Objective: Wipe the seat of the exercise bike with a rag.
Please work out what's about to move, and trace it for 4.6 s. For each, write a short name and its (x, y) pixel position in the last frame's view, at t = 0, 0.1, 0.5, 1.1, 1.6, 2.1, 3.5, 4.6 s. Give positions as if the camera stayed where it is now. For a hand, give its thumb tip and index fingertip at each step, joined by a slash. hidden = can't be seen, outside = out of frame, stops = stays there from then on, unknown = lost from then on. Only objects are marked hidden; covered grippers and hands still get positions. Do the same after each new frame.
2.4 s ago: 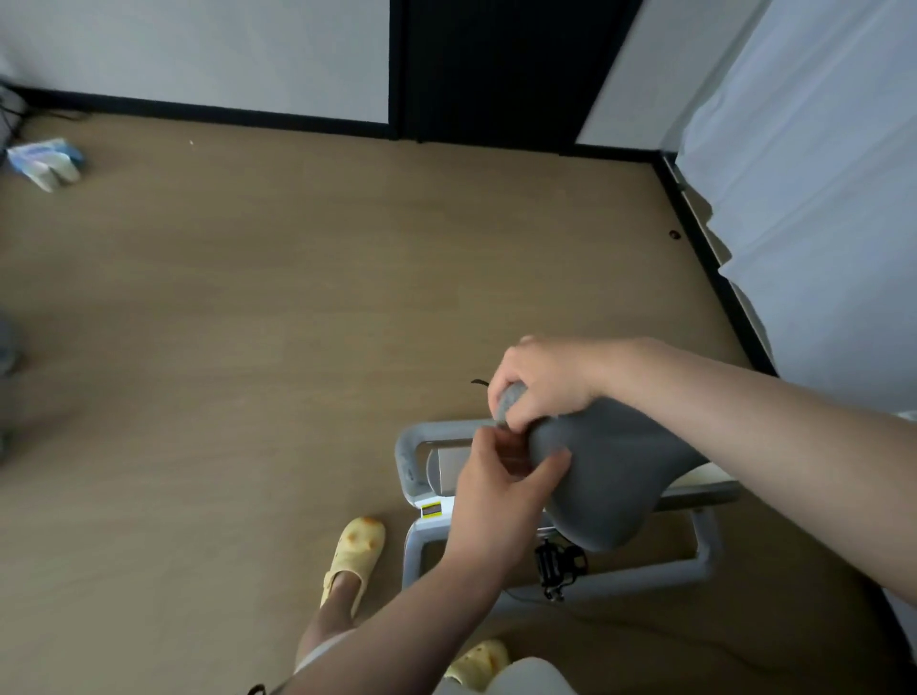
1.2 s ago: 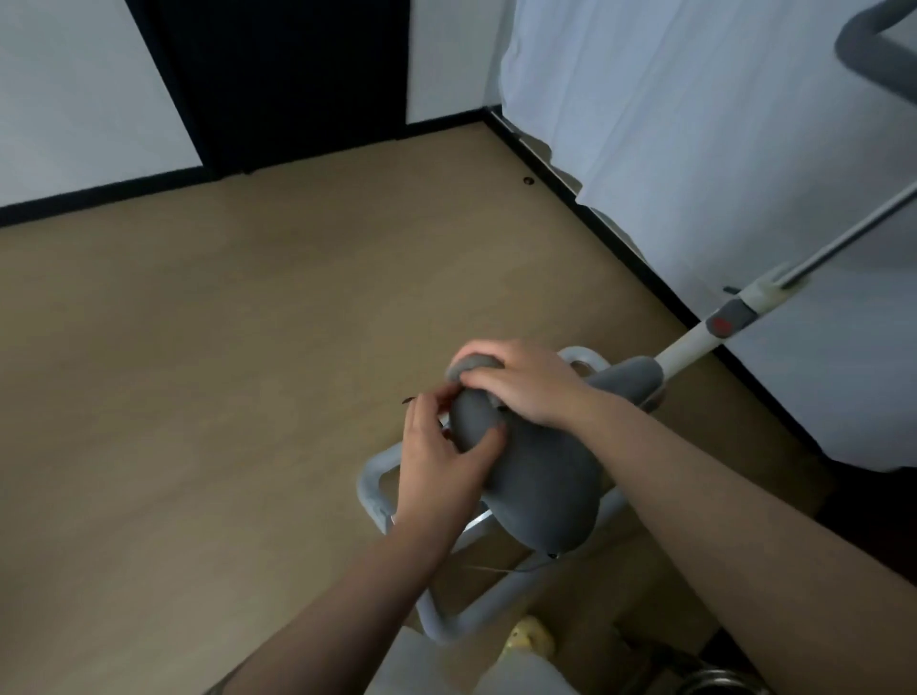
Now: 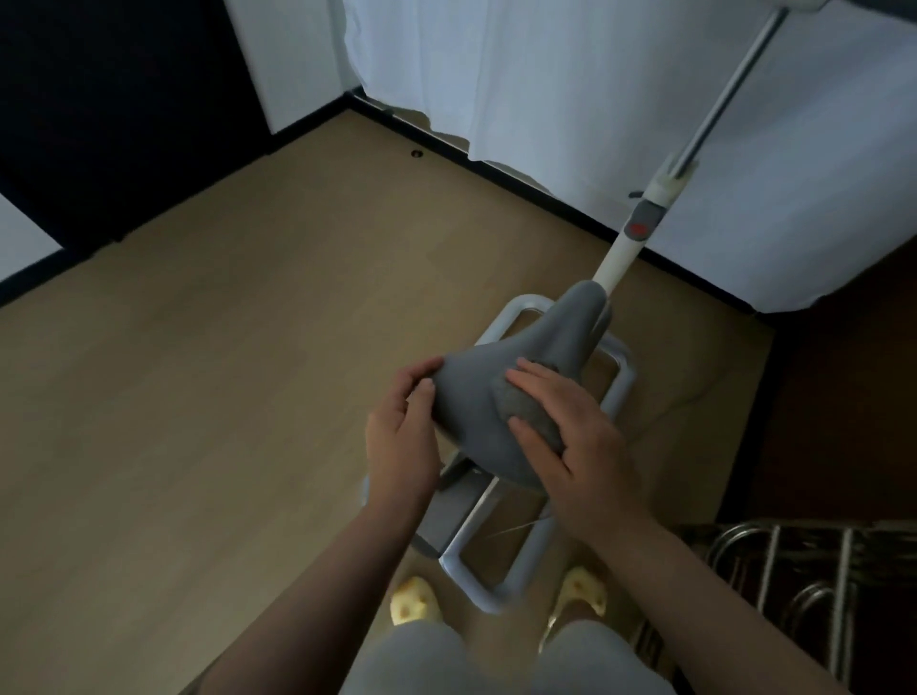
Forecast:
small gray rag: (526, 406) (565, 422) (518, 423) (502, 364) (502, 357) (527, 339) (533, 353) (540, 393)
left hand: (425, 380)/(445, 359) (427, 386)/(445, 359) (452, 398)/(440, 361) (469, 365)/(486, 354) (450, 364)/(476, 348) (476, 390)/(474, 356) (510, 365)/(493, 350) (493, 374)/(497, 347)
right hand: (518, 415)/(511, 370) (553, 424)/(553, 376) (510, 440)/(495, 393) (496, 370)/(493, 333) (497, 359)/(484, 327) (516, 342)/(506, 317) (519, 360)/(506, 336) (534, 393)/(538, 363)

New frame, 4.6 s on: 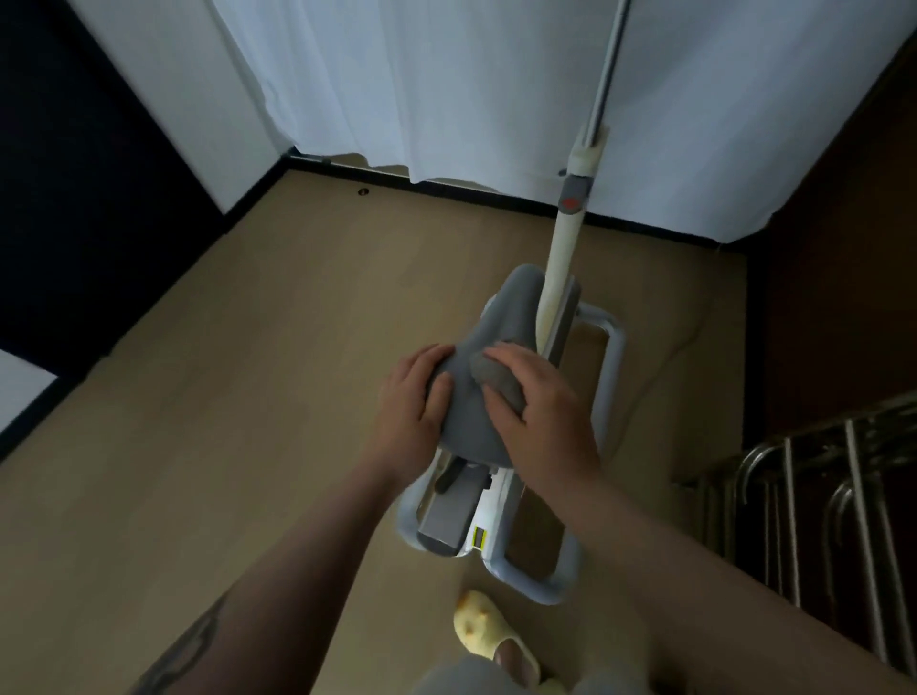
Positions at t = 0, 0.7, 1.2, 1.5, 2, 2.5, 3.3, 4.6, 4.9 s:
small gray rag: (497, 377) (494, 395) (476, 402) (502, 403) (525, 406) (508, 432) (451, 464) (439, 450) (450, 453)
left hand: (450, 372)/(454, 348) (440, 380)/(450, 346) (434, 389)/(473, 351) (432, 388)/(476, 362) (451, 383)/(491, 380) (491, 396)/(532, 393) (488, 402)/(528, 431) stops
right hand: (490, 379)/(490, 351) (483, 406)/(493, 365) (461, 407)/(483, 368) (483, 401)/(511, 369) (513, 401)/(548, 382) (494, 413)/(546, 417) (464, 466)/(492, 469) (447, 437)/(466, 465) (455, 438)/(477, 465)

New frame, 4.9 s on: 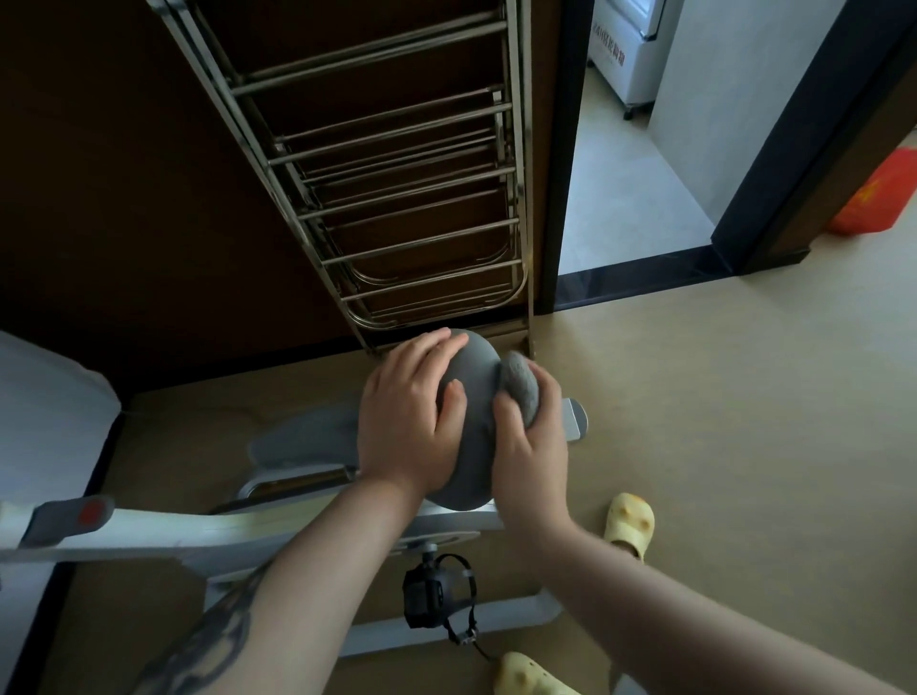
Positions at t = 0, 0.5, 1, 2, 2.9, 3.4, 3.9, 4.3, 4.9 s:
small gray rag: (517, 388) (500, 386) (486, 335) (424, 362) (428, 341) (405, 358) (390, 357) (364, 378) (306, 409)
left hand: (452, 376)/(461, 336) (451, 379)/(459, 336) (433, 384)/(433, 346) (417, 420)/(390, 382) (403, 421)/(400, 404) (412, 402)/(405, 397) (392, 411)/(349, 415) (362, 420)/(311, 432) (370, 437)/(361, 454)
right hand: (501, 392)/(515, 355) (484, 389)/(496, 341) (480, 332)/(469, 304) (411, 355)/(381, 367) (419, 344)/(396, 348) (412, 373)/(376, 371) (385, 371)/(365, 380) (369, 392)/(336, 401) (315, 424)/(272, 415)

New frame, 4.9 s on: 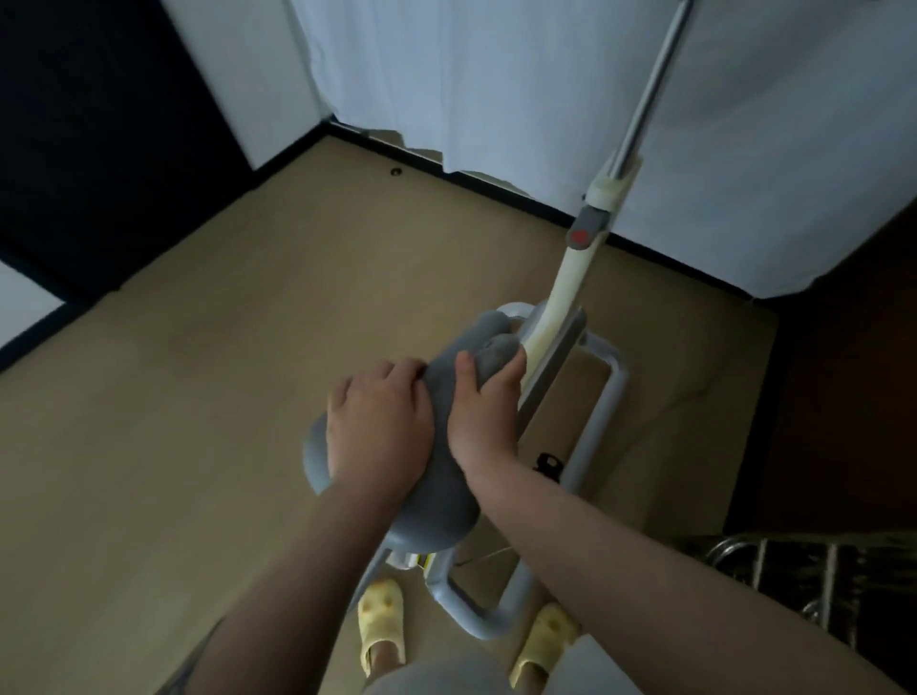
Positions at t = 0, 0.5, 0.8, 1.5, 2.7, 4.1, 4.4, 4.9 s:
small gray rag: (494, 360) (495, 320) (491, 321) (452, 327) (425, 351) (387, 430) (420, 441) (393, 472)
left hand: (412, 381)/(420, 375) (406, 378)/(413, 377) (409, 376)/(418, 373) (416, 383)/(424, 387) (370, 439)/(362, 414) (334, 422)/(368, 408) (344, 423)/(376, 408) (337, 427)/(384, 406)
right hand: (461, 352)/(515, 337) (469, 316)/(487, 287) (460, 325)/(453, 310) (424, 335)/(438, 340) (404, 361)/(406, 357) (370, 437)/(390, 392) (397, 447)/(422, 401) (356, 481)/(387, 431)

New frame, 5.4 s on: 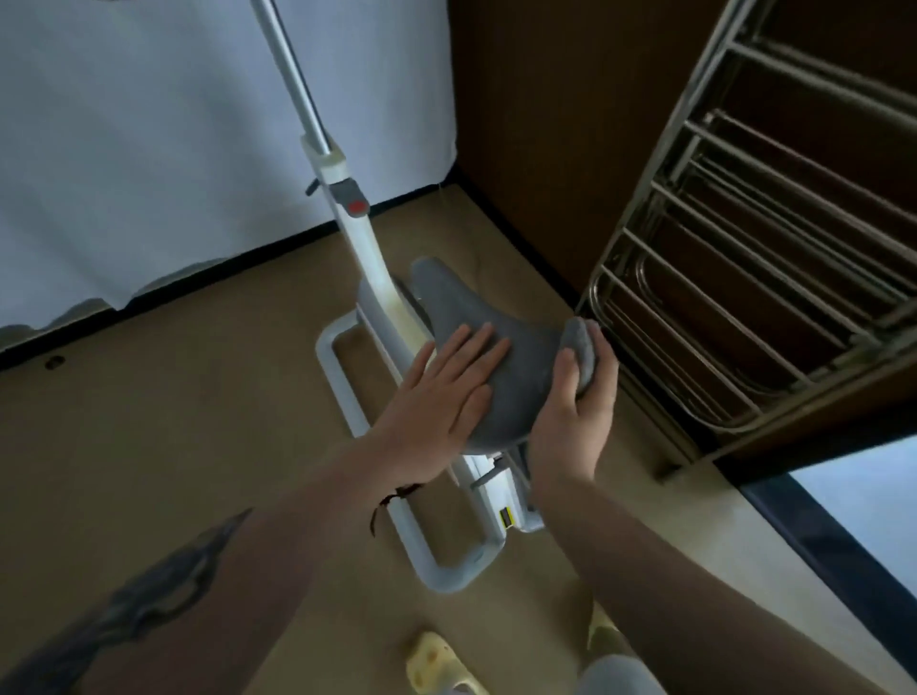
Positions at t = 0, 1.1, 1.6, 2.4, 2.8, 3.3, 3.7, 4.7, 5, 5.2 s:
small gray rag: (576, 354) (573, 399) (482, 440) (490, 444) (462, 436) (432, 395) (441, 405) (506, 437) (538, 401) (517, 388)
left hand: (487, 385)/(504, 337) (485, 384)/(509, 347) (499, 357)/(541, 344) (499, 359)/(554, 345) (488, 357)/(558, 342) (490, 337)/(550, 347) (492, 336)/(549, 348) (506, 336)/(550, 336) (507, 327)/(546, 328) (509, 323)/(541, 322)
right hand: (572, 359)/(597, 325) (556, 392)/(614, 376) (475, 430)/(535, 447) (479, 429)/(532, 463) (454, 416)/(498, 469) (448, 369)/(421, 438) (451, 375)/(439, 448) (487, 426)/(544, 453) (526, 395)/(588, 390) (501, 385)/(560, 362)

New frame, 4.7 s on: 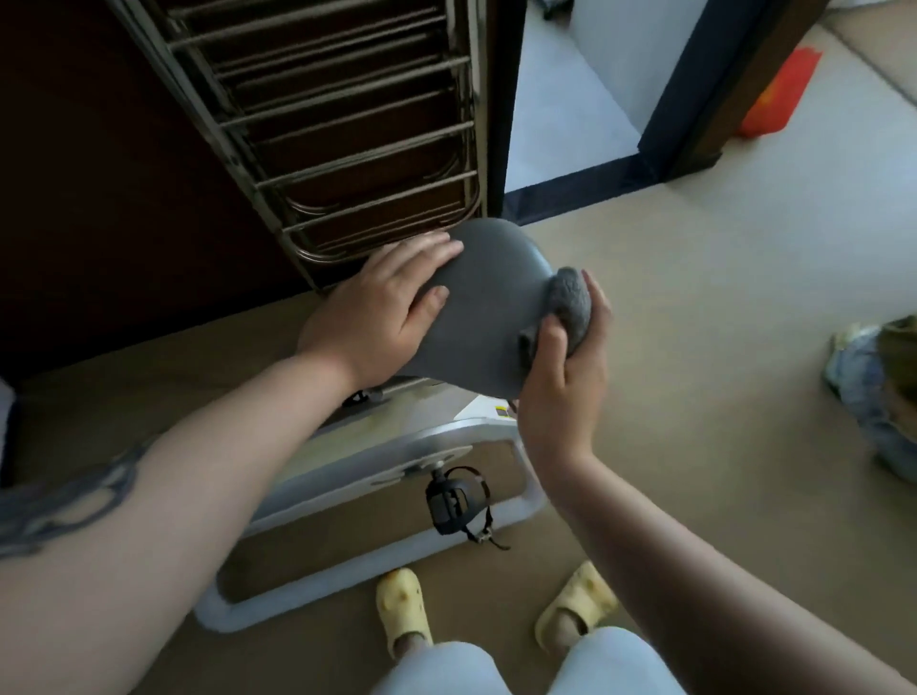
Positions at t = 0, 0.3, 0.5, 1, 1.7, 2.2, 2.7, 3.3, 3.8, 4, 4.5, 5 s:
small gray rag: (565, 311) (535, 268) (522, 281) (486, 262) (462, 236) (469, 260) (443, 252) (438, 255) (481, 251) (490, 308) (309, 391) (462, 294)
left hand: (441, 284)/(456, 239) (435, 277)/(440, 243) (429, 275)/(426, 248) (419, 271)/(423, 256) (368, 273)/(359, 257) (455, 292)/(421, 281) (452, 298)/(421, 281) (447, 317)/(408, 312) (453, 366)/(424, 356) (469, 383)/(451, 340) (466, 385)/(433, 361) (466, 376)/(435, 358)
right hand: (552, 325)/(588, 278) (530, 275)/(540, 215) (512, 297)/(509, 226) (482, 287)/(469, 227) (459, 249)/(418, 227) (478, 270)/(422, 250) (441, 255)/(400, 248) (447, 263)/(399, 261) (496, 267)/(439, 273) (514, 312)/(468, 346) (318, 394)/(249, 401) (484, 305)/(419, 293)

